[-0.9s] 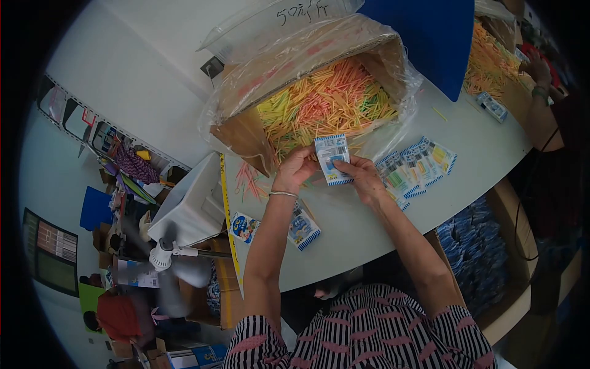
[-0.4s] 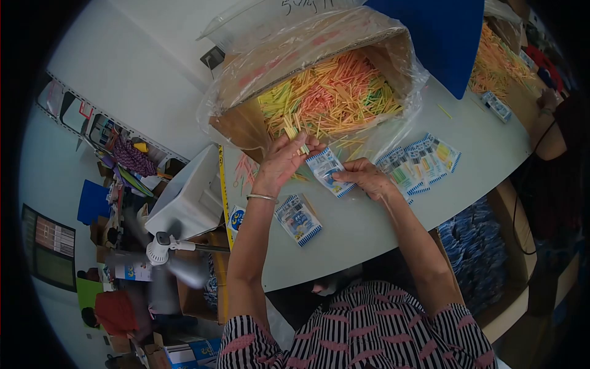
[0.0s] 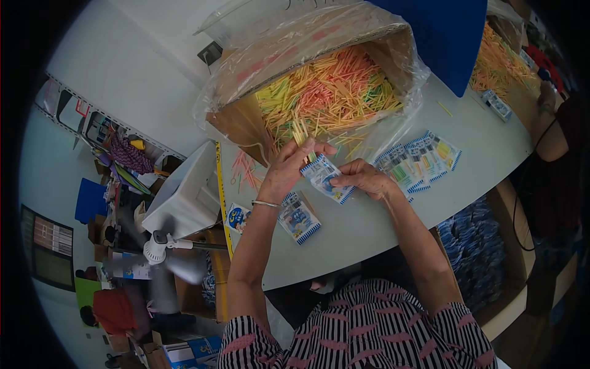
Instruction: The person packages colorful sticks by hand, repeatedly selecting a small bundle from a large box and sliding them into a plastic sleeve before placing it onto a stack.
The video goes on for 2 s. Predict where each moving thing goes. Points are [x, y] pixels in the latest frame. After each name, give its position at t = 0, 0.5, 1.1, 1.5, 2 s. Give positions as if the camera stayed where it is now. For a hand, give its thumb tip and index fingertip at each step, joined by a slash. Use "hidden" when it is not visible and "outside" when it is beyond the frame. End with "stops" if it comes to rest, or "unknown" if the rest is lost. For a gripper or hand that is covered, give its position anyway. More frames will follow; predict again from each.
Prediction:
small bundle of yellow sticks: [304, 143] [306, 149] [308, 151] [315, 153] [318, 158]
left hand: [311, 137]/[327, 149] [311, 140]/[330, 147] [317, 145]/[328, 149] [315, 154]/[314, 145] [305, 149]/[306, 146]
right hand: [332, 184]/[328, 181] [333, 182]/[327, 179] [335, 180]/[329, 177] [336, 172]/[330, 168] [336, 172]/[330, 168]

